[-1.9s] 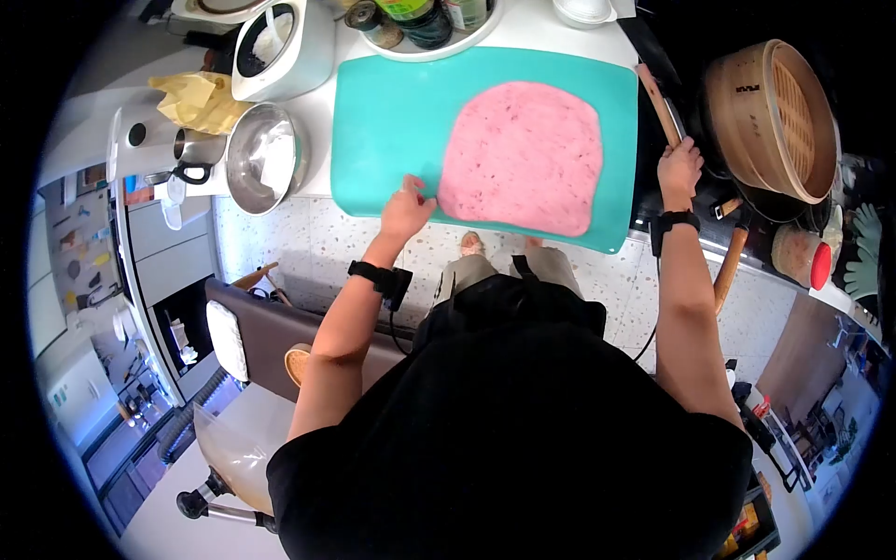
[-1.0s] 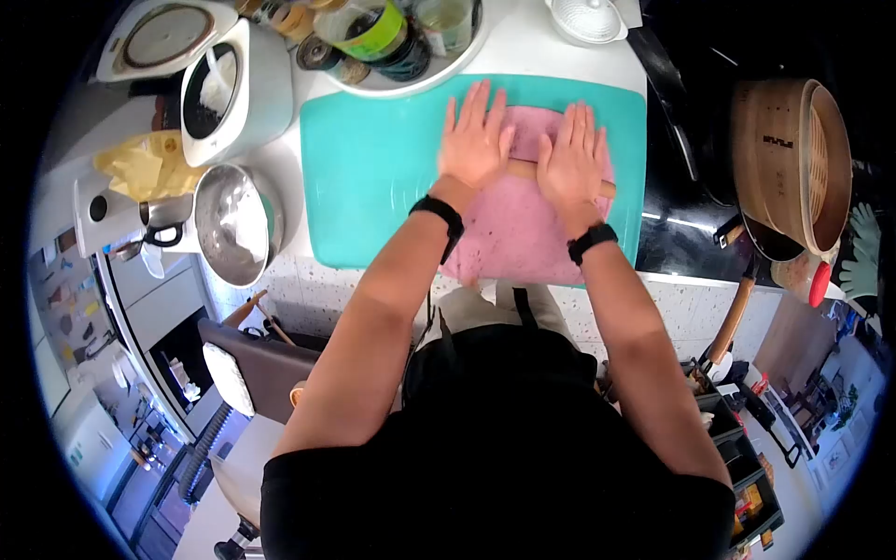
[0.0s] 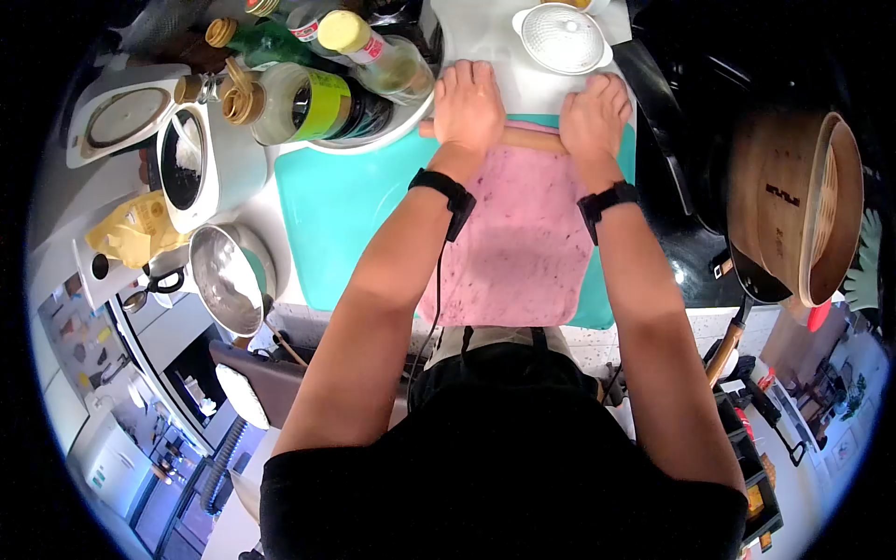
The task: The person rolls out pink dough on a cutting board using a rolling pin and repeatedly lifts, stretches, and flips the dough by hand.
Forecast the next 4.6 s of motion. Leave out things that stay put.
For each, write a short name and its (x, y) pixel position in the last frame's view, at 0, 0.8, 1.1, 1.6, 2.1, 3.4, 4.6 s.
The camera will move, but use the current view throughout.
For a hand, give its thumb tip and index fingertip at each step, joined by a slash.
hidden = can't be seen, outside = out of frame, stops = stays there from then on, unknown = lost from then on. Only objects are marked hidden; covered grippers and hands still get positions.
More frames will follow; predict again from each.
pink dough sheet: (507, 228) (507, 302) (513, 252) (535, 234) (528, 245) (489, 235) (497, 253)
wooden rolling pin: (515, 137) (542, 190) (546, 246) (559, 201) (578, 149) (499, 192) (492, 144)
left hand: (491, 81)/(491, 70) (519, 270)/(522, 232) (542, 291)/(536, 250) (579, 222)/(576, 177) (617, 127)/(614, 81) (468, 213)/(447, 167) (490, 205)/(486, 164)
right hand: (572, 90)/(590, 78) (599, 263)/(601, 240) (573, 293)/(608, 274) (624, 216)/(655, 191) (630, 133)/(648, 121) (487, 204)/(514, 167) (535, 191)/(536, 168)

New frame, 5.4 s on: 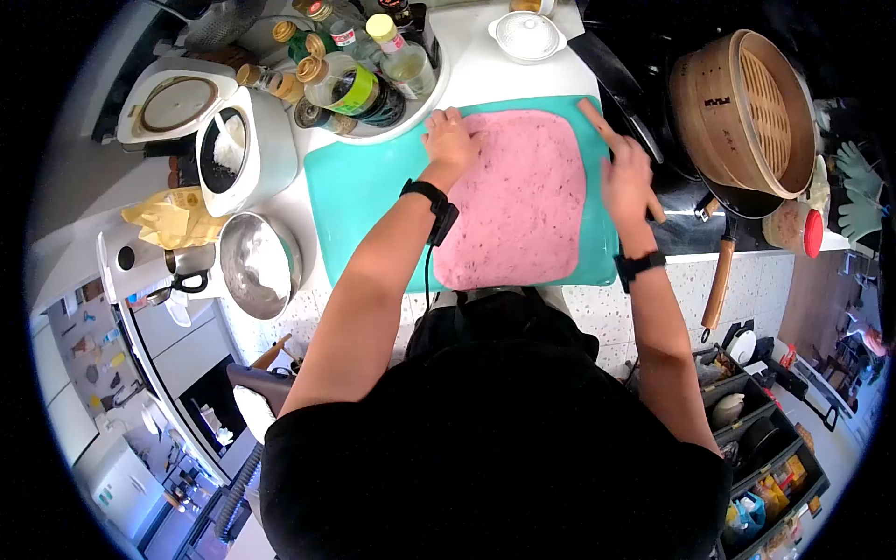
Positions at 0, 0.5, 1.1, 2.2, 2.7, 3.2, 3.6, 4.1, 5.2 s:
pink dough sheet: (511, 200) (507, 208) (507, 344) (510, 244) (506, 237) (507, 219) (511, 210) (508, 216) (502, 202)
wooden rolling pin: (626, 155) (651, 161) (651, 161) (640, 137) (518, 238) (521, 174) (522, 163) (516, 130) (493, 165)
left hand: (480, 129)/(457, 109) (452, 145)/(447, 137) (385, 288)/(383, 279) (456, 268)/(461, 255) (489, 277)/(476, 240) (498, 139)/(477, 108) (505, 147)/(488, 116) (473, 131)/(466, 97) (487, 137)/(476, 106)
right hand: (591, 147)/(601, 122) (561, 131)/(564, 127) (708, 260)/(693, 232) (636, 160)/(650, 150) (528, 258)/(523, 234) (523, 132)/(541, 102) (535, 152)/(553, 124) (551, 142)/(551, 127) (499, 144)/(520, 114)

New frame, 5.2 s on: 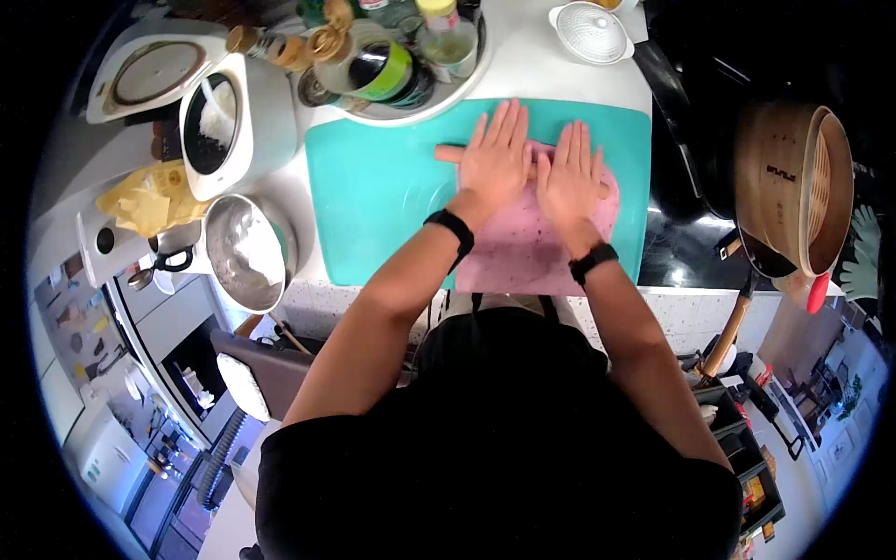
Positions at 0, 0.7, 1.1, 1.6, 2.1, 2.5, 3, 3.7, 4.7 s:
pink dough sheet: (535, 220) (539, 246) (539, 235) (553, 229) (554, 211) (550, 227) (542, 221) (563, 213) (525, 223)
wooden rolling pin: (524, 167) (531, 162) (555, 260) (581, 192) (580, 146) (579, 143) (582, 231) (613, 156) (517, 181)
left hand: (529, 143)/(522, 104) (490, 159)/(488, 124) (547, 276)/(546, 238) (577, 157)/(570, 117) (583, 104)/(582, 71) (553, 113)/(559, 99) (570, 234)/(566, 194) (615, 129)/(618, 95) (505, 132)/(490, 93)
right hand: (541, 153)/(570, 123) (549, 161)/(553, 145) (572, 270)/(580, 243) (611, 156)/(637, 130) (610, 109)/(624, 90) (607, 155)/(614, 139) (593, 243)/(620, 220) (633, 140)/(657, 123) (528, 140)/(557, 105)

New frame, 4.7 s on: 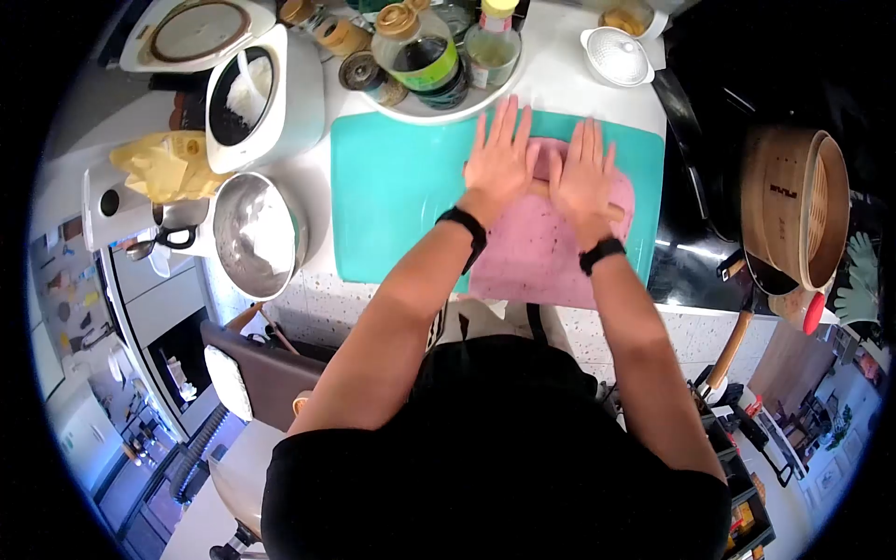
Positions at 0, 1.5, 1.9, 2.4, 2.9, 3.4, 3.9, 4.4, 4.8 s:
pink dough sheet: (547, 227) (567, 255) (565, 234) (581, 220) (581, 218) (565, 236) (564, 236) (560, 230) (570, 228)
wooden rolling pin: (540, 188) (564, 127) (579, 257) (609, 187) (615, 144) (594, 151) (530, 185) (589, 187) (614, 190)
left hand: (534, 139)/(523, 101) (511, 181)/(527, 159) (566, 264)/(566, 223) (600, 195)/(596, 155) (613, 116)/(616, 92) (557, 196)/(568, 171) (528, 180)/(550, 152) (636, 201)/(658, 185) (644, 200)/(667, 182)
right hand: (553, 149)/(583, 120) (595, 145)/(598, 129) (587, 275)/(611, 251) (630, 197)/(652, 175) (635, 127)/(650, 110) (603, 177)/(611, 164) (516, 206)/(549, 192) (610, 209)/(645, 215) (608, 211)/(642, 215)

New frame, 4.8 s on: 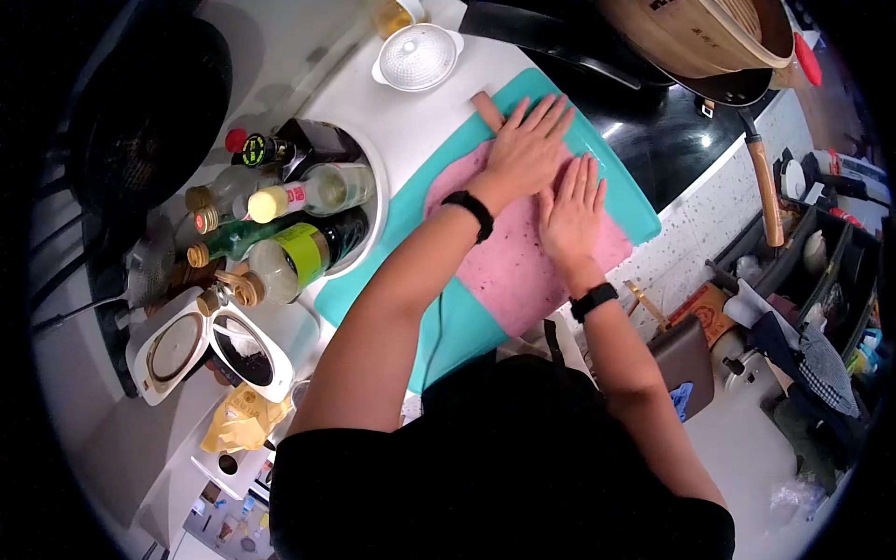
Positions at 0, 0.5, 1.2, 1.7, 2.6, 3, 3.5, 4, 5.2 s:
pink dough sheet: (526, 237) (520, 253) (516, 239) (522, 236) (534, 243) (536, 253) (533, 236) stops
wooden rolling pin: (532, 165) (545, 155) (478, 213) (489, 196) (535, 153) (543, 149) (518, 250) (556, 209) (586, 104)
left hand: (563, 145)/(566, 107) (516, 157)/(524, 117) (489, 215)/(490, 179) (493, 182)/(491, 140) (584, 121)/(594, 88) (545, 140)/(554, 93) (526, 262)/(536, 227) (593, 214)/(605, 173) (468, 177)/(433, 157)
right hand: (545, 186)/(576, 157) (545, 195)/(562, 176) (471, 252)/(493, 217) (476, 234)/(507, 199) (560, 166)/(590, 142) (555, 179)/(576, 170) (518, 302)/(550, 277) (592, 242)/(630, 227) (604, 124)/(605, 108)

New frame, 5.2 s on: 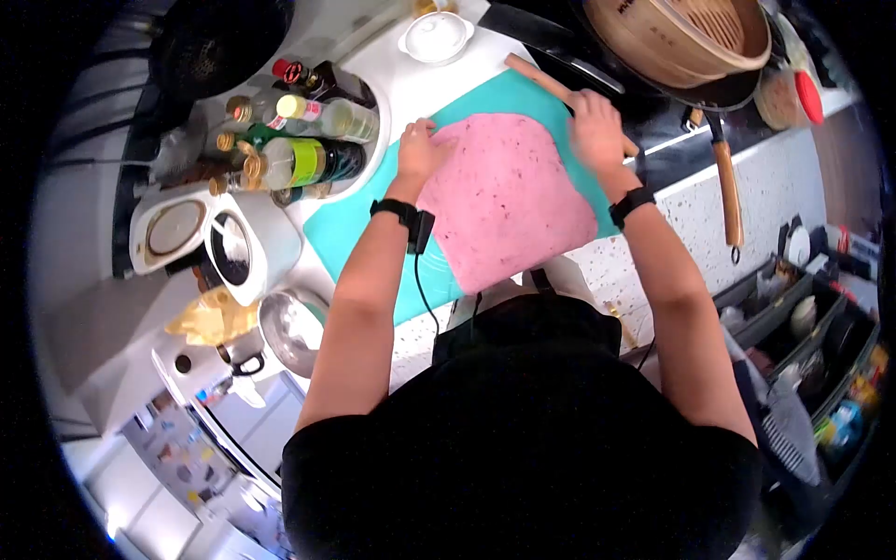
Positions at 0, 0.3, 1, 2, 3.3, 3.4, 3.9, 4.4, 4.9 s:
pink dough sheet: (504, 200) (500, 198) (501, 216) (455, 530) (490, 204) (488, 206) (486, 203) (477, 215) (482, 200)
wooden rolling pin: (578, 104) (596, 83) (596, 83) (596, 83) (596, 83) (596, 83) (590, 83) (474, 175) (515, 163)
left hand: (453, 137)/(431, 117) (433, 147)/(421, 135) (438, 201)/(435, 190) (320, 526)/(309, 515) (413, 146)/(401, 151) (409, 153)/(400, 159) (417, 148)/(409, 151) (416, 167)/(408, 150) (535, 142)/(541, 112)
right hand: (574, 109)/(578, 96) (507, 120)/(506, 104) (508, 133)/(514, 128) (739, 347)/(735, 315) (574, 244)/(581, 238) (577, 227)/(585, 222) (587, 91)/(597, 80) (464, 198)/(470, 173) (519, 171)/(553, 152)

